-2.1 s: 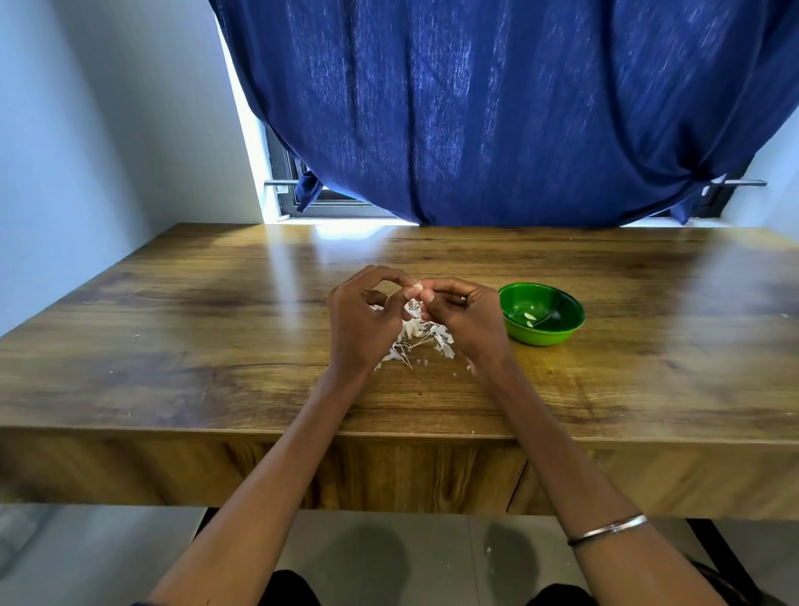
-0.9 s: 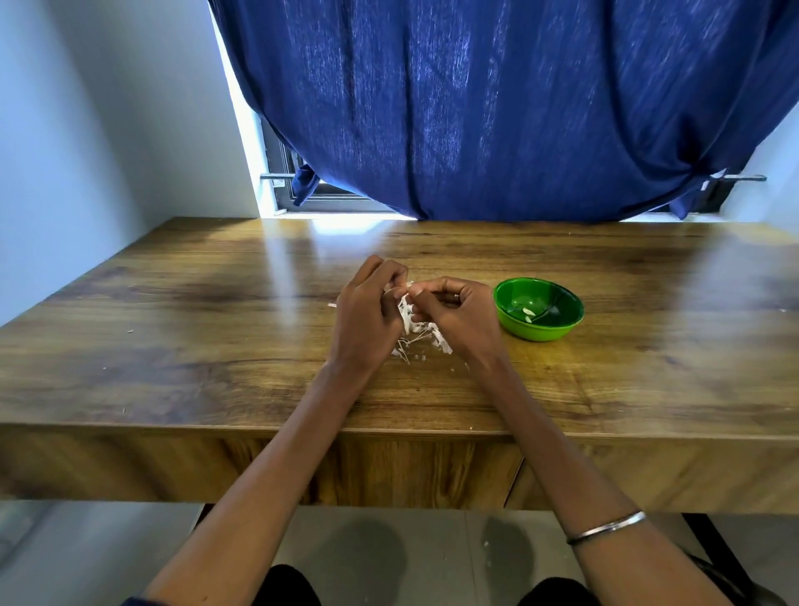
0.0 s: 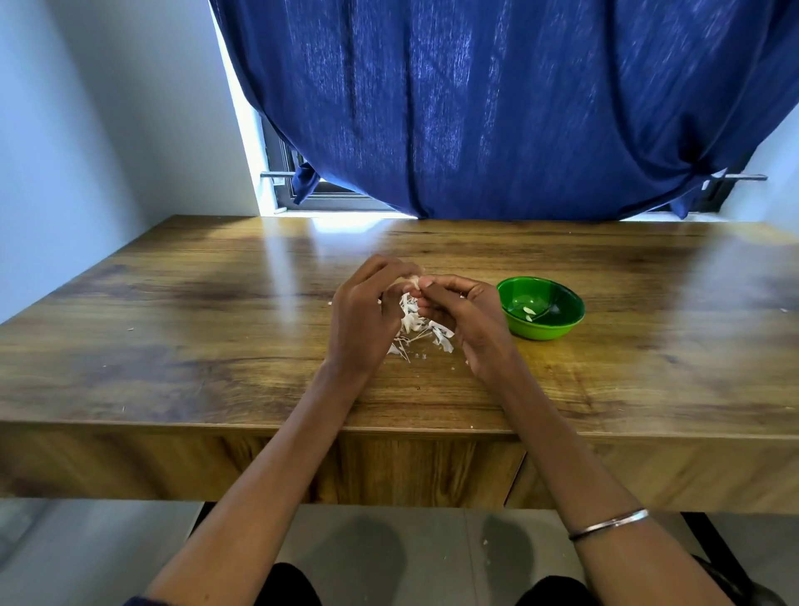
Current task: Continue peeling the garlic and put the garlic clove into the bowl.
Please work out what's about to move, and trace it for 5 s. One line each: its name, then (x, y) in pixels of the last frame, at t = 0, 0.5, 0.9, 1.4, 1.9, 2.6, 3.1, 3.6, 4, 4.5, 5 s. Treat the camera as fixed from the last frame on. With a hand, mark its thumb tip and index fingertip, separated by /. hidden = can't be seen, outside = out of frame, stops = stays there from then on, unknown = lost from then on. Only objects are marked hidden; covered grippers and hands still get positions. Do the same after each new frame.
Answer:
left hand: (400, 276)/(413, 266) (401, 275)/(407, 279) (402, 278)/(405, 280) (411, 278)/(400, 271) (399, 290)/(407, 278) (400, 288)/(406, 277) (418, 281)/(411, 283) (413, 281)/(408, 279) (410, 276)/(415, 274) (410, 280)/(407, 279) (399, 282)/(403, 281)

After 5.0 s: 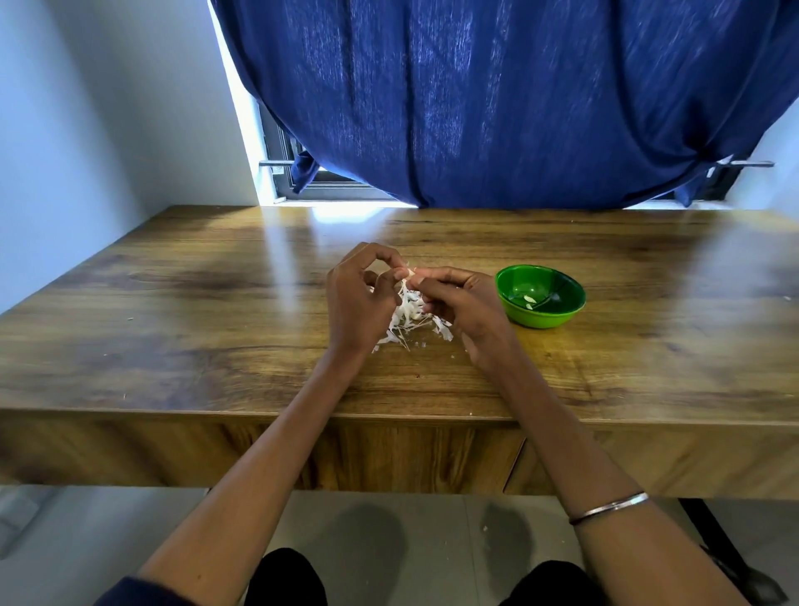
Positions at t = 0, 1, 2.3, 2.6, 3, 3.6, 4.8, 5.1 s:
small garlic clove: (409, 274) (423, 259) (530, 302) stops
small garlic clove: hidden hidden hidden (388, 305) (406, 274) (414, 274) (432, 262) (428, 266)
left hand: (398, 270)/(402, 268) (414, 282)/(407, 277) (347, 297)/(362, 266) (342, 289)/(368, 273) (349, 275)/(369, 263) (408, 281)/(409, 268) (387, 273)/(401, 267) (400, 278)/(404, 256)
right hand: (411, 282)/(411, 279) (429, 267)/(427, 261) (409, 295)/(398, 291) (392, 309)/(384, 299) (405, 282)/(409, 274) (419, 280)/(419, 274) (434, 266)/(435, 256) (432, 267)/(430, 256)

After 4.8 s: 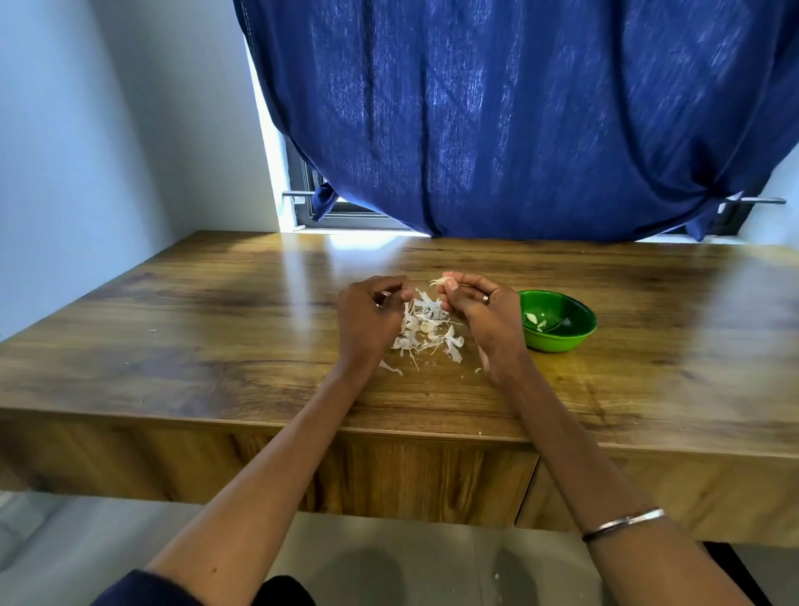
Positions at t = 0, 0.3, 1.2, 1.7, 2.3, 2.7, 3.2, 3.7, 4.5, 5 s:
small garlic clove: (443, 282) (439, 287) (422, 303) (420, 303) (423, 297) (422, 303) (419, 303) (423, 298) stops
left hand: (400, 293)/(413, 287) (412, 298)/(417, 278) (420, 296)/(418, 291) (402, 302)/(420, 293) (410, 292)/(416, 294) (415, 292)/(421, 297) (412, 290)/(426, 292) (390, 289)/(407, 289) (420, 301)/(419, 300) (422, 301)/(422, 304)
right hand: (446, 287)/(446, 277) (443, 288)/(442, 277) (425, 307)/(423, 299) (425, 308)/(417, 303) (424, 302)/(426, 294) (426, 303)/(427, 303) (419, 309)/(422, 302) (425, 307)/(426, 294) (430, 298)/(432, 296) (431, 302)/(434, 297)

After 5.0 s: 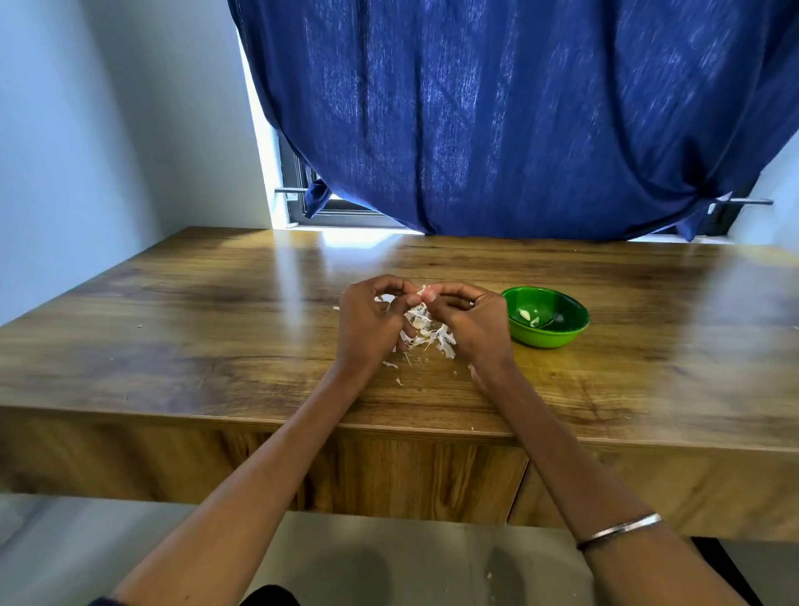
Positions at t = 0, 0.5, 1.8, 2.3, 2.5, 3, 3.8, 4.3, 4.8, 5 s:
left hand: (415, 296)/(414, 299) (401, 303)/(415, 305) (423, 291)/(416, 295) (417, 289)/(415, 290) (416, 287)/(418, 291) (398, 284)/(406, 283) (413, 290)/(419, 289) (424, 291)/(417, 287) (412, 296)/(413, 290) (409, 295)/(414, 292)
right hand: (423, 296)/(427, 292) (424, 303)/(426, 299) (417, 299)/(412, 298) (420, 295)/(419, 286) (418, 295)/(415, 292) (418, 295)/(416, 289) (420, 296)/(412, 290) (425, 292)/(423, 285) (423, 297)/(423, 291) (425, 299)/(425, 294)

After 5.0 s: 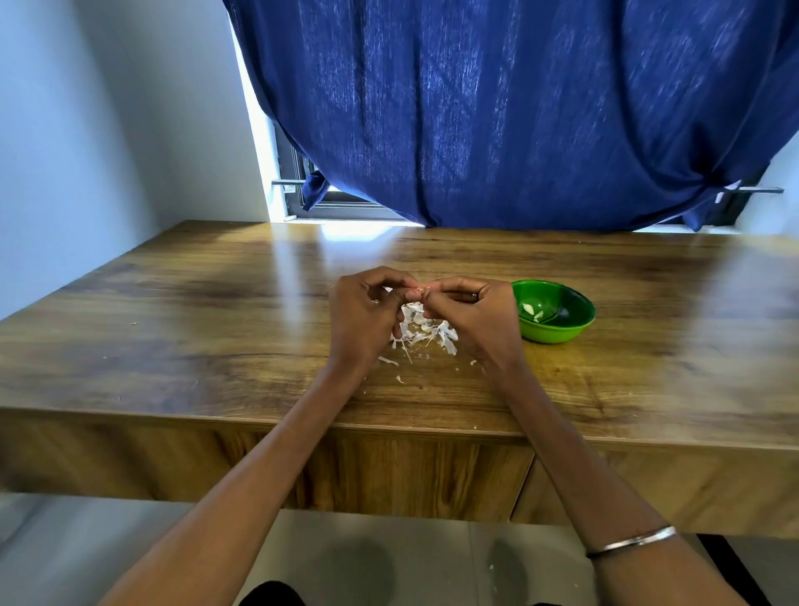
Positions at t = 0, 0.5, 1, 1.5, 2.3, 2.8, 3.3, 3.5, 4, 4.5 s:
small garlic clove: (422, 291) (421, 284) (423, 290) (421, 289) (409, 277) (416, 281) (416, 287) (414, 284) (417, 281) (425, 284)

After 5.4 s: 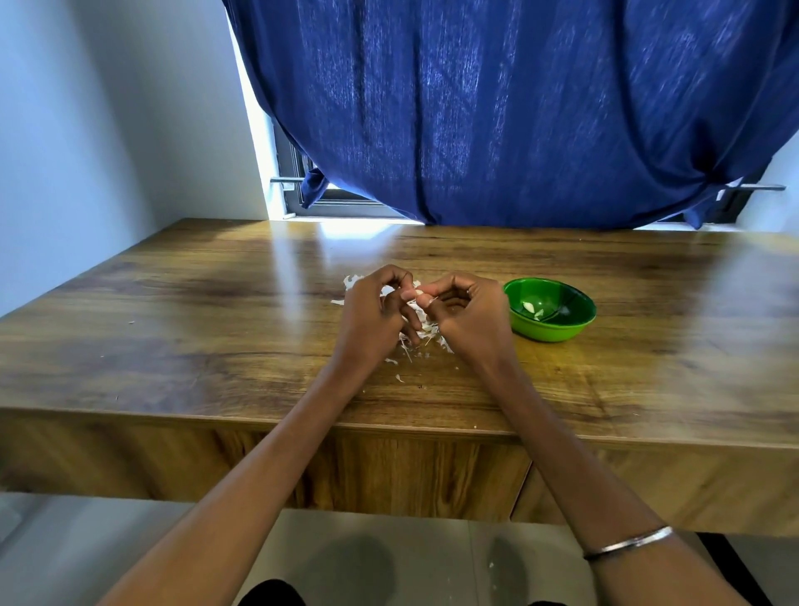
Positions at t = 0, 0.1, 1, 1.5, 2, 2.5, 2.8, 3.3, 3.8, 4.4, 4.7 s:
small garlic clove: (417, 291) (415, 291) (422, 278) (425, 283) (424, 289) (423, 282) (424, 281) (416, 278) (416, 283) (419, 280) (427, 278)
left hand: (402, 295)/(407, 299) (394, 299)/(408, 298) (415, 287)/(414, 280) (423, 289)/(421, 287) (426, 296)/(423, 294) (426, 286)/(425, 276) (427, 287)/(423, 284) (415, 281)/(412, 279) (412, 283)/(414, 285) (409, 279)/(409, 281) (423, 282)/(421, 280)
right hand: (415, 299)/(418, 293) (414, 298)/(416, 293) (421, 289)/(423, 283) (425, 294)/(423, 290) (421, 295)/(419, 293) (426, 289)/(424, 288) (427, 288)/(423, 289) (418, 285)/(420, 275) (410, 294)/(420, 296) (419, 286)/(421, 279) (428, 287)/(432, 279)

